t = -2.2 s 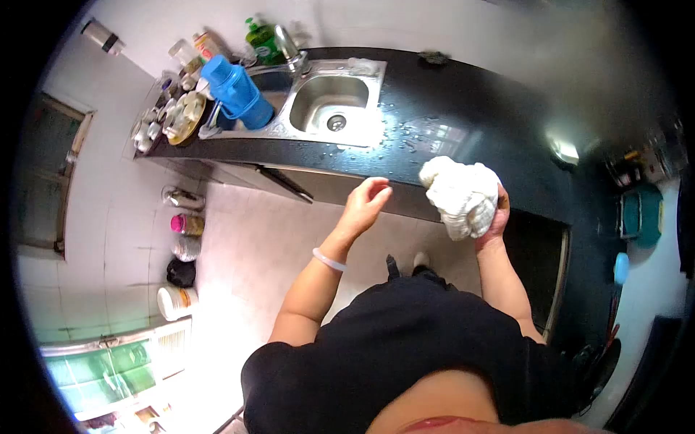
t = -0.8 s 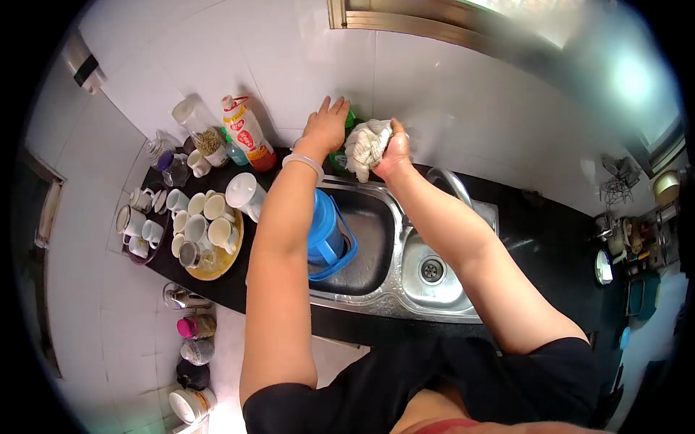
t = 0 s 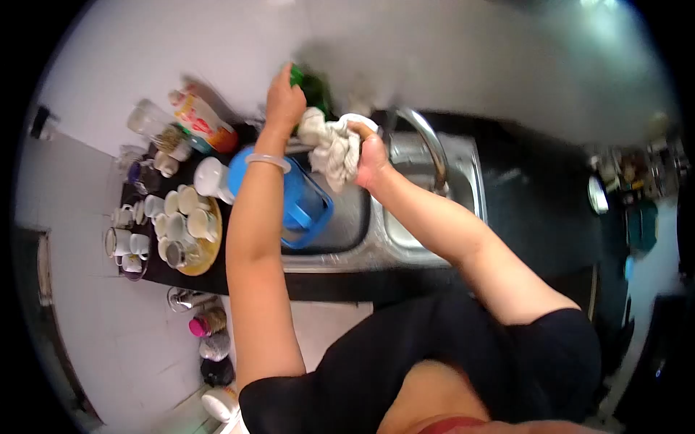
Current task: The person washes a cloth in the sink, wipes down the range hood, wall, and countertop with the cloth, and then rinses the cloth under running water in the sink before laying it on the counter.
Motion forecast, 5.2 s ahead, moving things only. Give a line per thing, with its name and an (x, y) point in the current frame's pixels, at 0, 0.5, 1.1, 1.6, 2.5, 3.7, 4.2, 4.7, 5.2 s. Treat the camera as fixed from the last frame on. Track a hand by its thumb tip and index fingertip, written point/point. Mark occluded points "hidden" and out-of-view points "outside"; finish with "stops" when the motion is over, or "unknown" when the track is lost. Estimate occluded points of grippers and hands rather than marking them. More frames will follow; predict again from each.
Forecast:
white cloth: (331, 150) (443, 227) (448, 231) (466, 219) (463, 197) (464, 232) (562, 332) (565, 362) (603, 341)
left hand: (295, 84)/(292, 65) (413, 169)/(415, 160) (408, 163)/(408, 161) (431, 217)/(429, 212) (465, 194)/(464, 198) (421, 217)/(436, 217) (582, 335)/(580, 330) (564, 336)/(564, 328) (580, 303)/(579, 297)
right hand: (351, 125)/(333, 130) (460, 211)/(439, 210) (461, 207)/(446, 208) (486, 200)/(475, 201) (464, 195)/(462, 189) (497, 225)/(486, 222) (566, 322)/(557, 311) (572, 365)/(573, 357) (600, 338)/(597, 342)

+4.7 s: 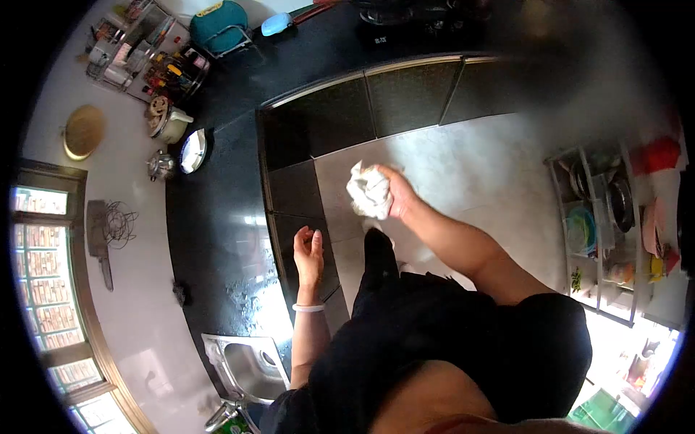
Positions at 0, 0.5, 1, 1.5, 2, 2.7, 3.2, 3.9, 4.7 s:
white cloth: (369, 191) (365, 43) (312, 79) outside outside outside outside outside outside
left hand: (317, 234)/(310, 228) (293, 166)/(289, 166) (292, 78)/(310, 75) outside outside outside outside outside/(347, 3) (339, 5)/(340, 8)
right hand: (377, 164)/(362, 172) (359, 55)/(369, 55) (314, 66)/(309, 70) (422, 2)/(398, 6) outside outside outside outside outside

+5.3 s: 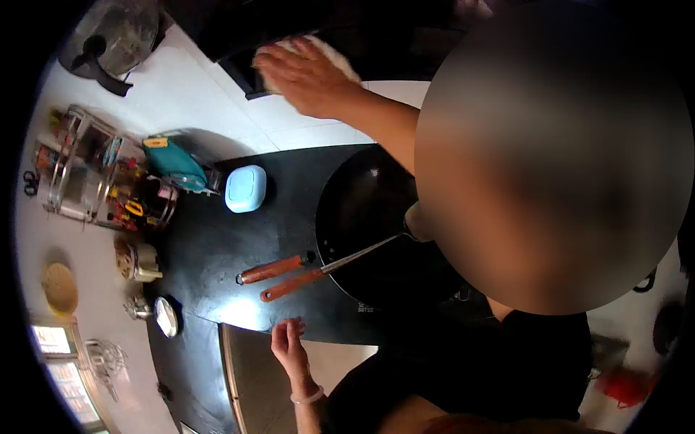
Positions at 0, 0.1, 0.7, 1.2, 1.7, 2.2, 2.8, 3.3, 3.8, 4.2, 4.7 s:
white cloth: (315, 60) (315, 52) (547, 77) (629, 116) (532, 135) (502, 241) (518, 248) (648, 115) (537, 19) outside (325, 4)
left hand: (289, 324)/(294, 324) (285, 330)/(290, 329) (329, 311)/(328, 309) (379, 318)/(377, 317) (409, 318)/(409, 317) (487, 268)/(499, 235) (505, 253)/(512, 227) (473, 284)/(471, 267) (409, 305)/(400, 290) (375, 325)/(364, 313) (309, 340)/(299, 329)
right hand: (283, 79)/(264, 64) (275, 78)/(253, 69) (522, 71)/(510, 62) (620, 107)/(623, 105) (540, 118)/(539, 100) (543, 202)/(510, 192) (563, 253)/(559, 202) unknown

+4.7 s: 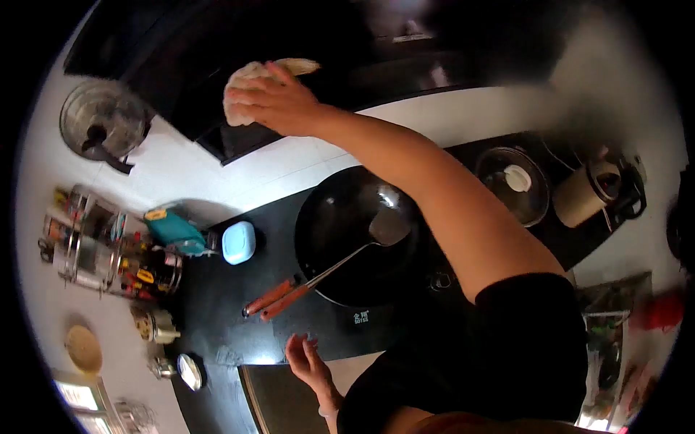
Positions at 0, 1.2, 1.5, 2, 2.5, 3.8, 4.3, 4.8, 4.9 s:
white cloth: (252, 89) (507, 66) (499, 65) (509, 73) (624, 128) (276, 12) (214, 85) (300, 35) (366, 17)
black glass range hood panel: (380, 24) (380, 24) (389, 25) (390, 25) (424, 15) hidden outside outside outside
left hand: (306, 343)/(296, 335) (321, 116)/(308, 111) (312, 50)/(320, 67) (315, 50)/(320, 67) (212, 114)/(249, 83) (106, 18)/outside (136, 19)/outside (121, 38)/(174, 3) (133, 34)/(178, 9)
right hand: (260, 110)/(239, 106) (531, 44)/(513, 47) (533, 48)/(508, 39) (536, 52)/(513, 42) (638, 120)/(631, 97) (234, 52)/(250, 21) (209, 117)/(203, 107) (306, 59)/(288, 54) (363, 39)/(352, 31)

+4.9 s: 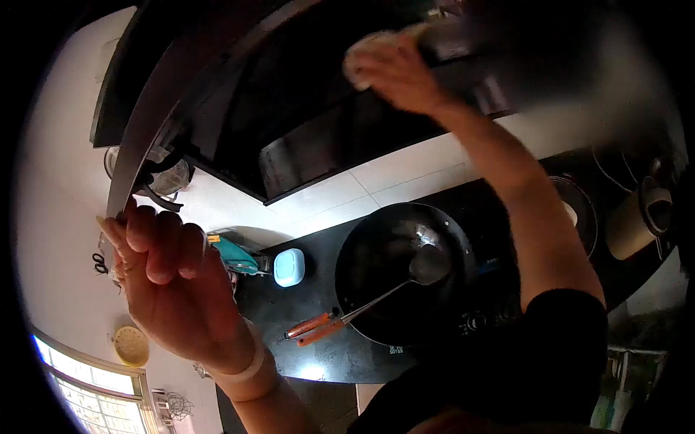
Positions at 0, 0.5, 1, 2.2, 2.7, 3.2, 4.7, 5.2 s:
white cloth: (375, 54) (377, 55) (350, 64) hidden (355, 13) (263, 86) (260, 137) (298, 136)
black glass range hood panel: (185, 60) (224, 57) (287, 27) (405, 46) (233, 6) (262, 25) (230, 123) (294, 93)
left hand: (112, 235)/(124, 227) (109, 234)/(135, 229) (125, 242)/(149, 228) (181, 246)/(196, 251) (142, 254)/(131, 232) (140, 236)/(145, 239) (147, 239)/(166, 248) (167, 242)/(181, 258)
right hand: (377, 79)/(362, 73) (355, 75)/(358, 49) (355, 86)/(337, 84) (514, 54)/(526, 36) (354, 18)/outside (297, 53)/(267, 41) (231, 145)/(229, 127) (295, 154)/(282, 145)

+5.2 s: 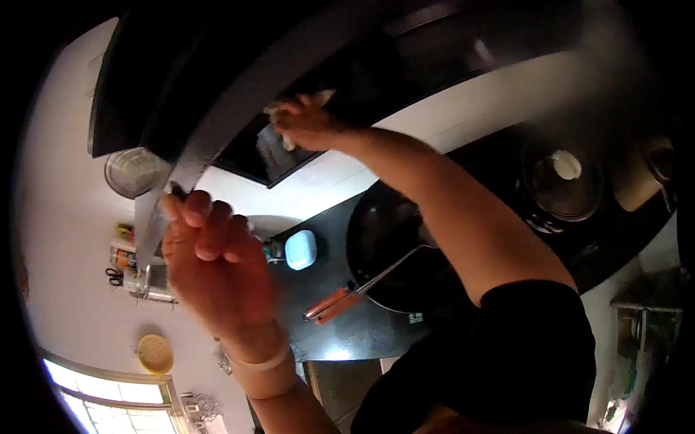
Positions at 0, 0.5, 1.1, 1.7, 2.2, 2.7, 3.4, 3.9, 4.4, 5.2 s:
white cloth: (291, 114) (421, 43) (525, 17) (350, 27) hidden hidden hidden hidden hidden (556, 36)
black glass range hood panel: (277, 60) outside outside outside (292, 43) (267, 86) (293, 75) (308, 81) (398, 18) (368, 22)
left hand: (169, 208)/(182, 218) (176, 208)/(192, 213) (183, 218)/(188, 202) (185, 216)/(182, 204) (172, 225)/(167, 205) (171, 207)/(194, 218) (173, 211)/(190, 210) (215, 212)/(226, 203) (271, 184)/(289, 184) (315, 102)/(330, 93)
right hand: (290, 131)/(276, 124) (412, 49)/(408, 36) (513, 17)/(512, 5) (320, 38)/(311, 35) (403, 37)/(396, 18) (506, 9)/(508, 1) (324, 38)/(321, 29) (253, 156)/(244, 153) (424, 32)/(406, 22) (557, 49)/(557, 29)

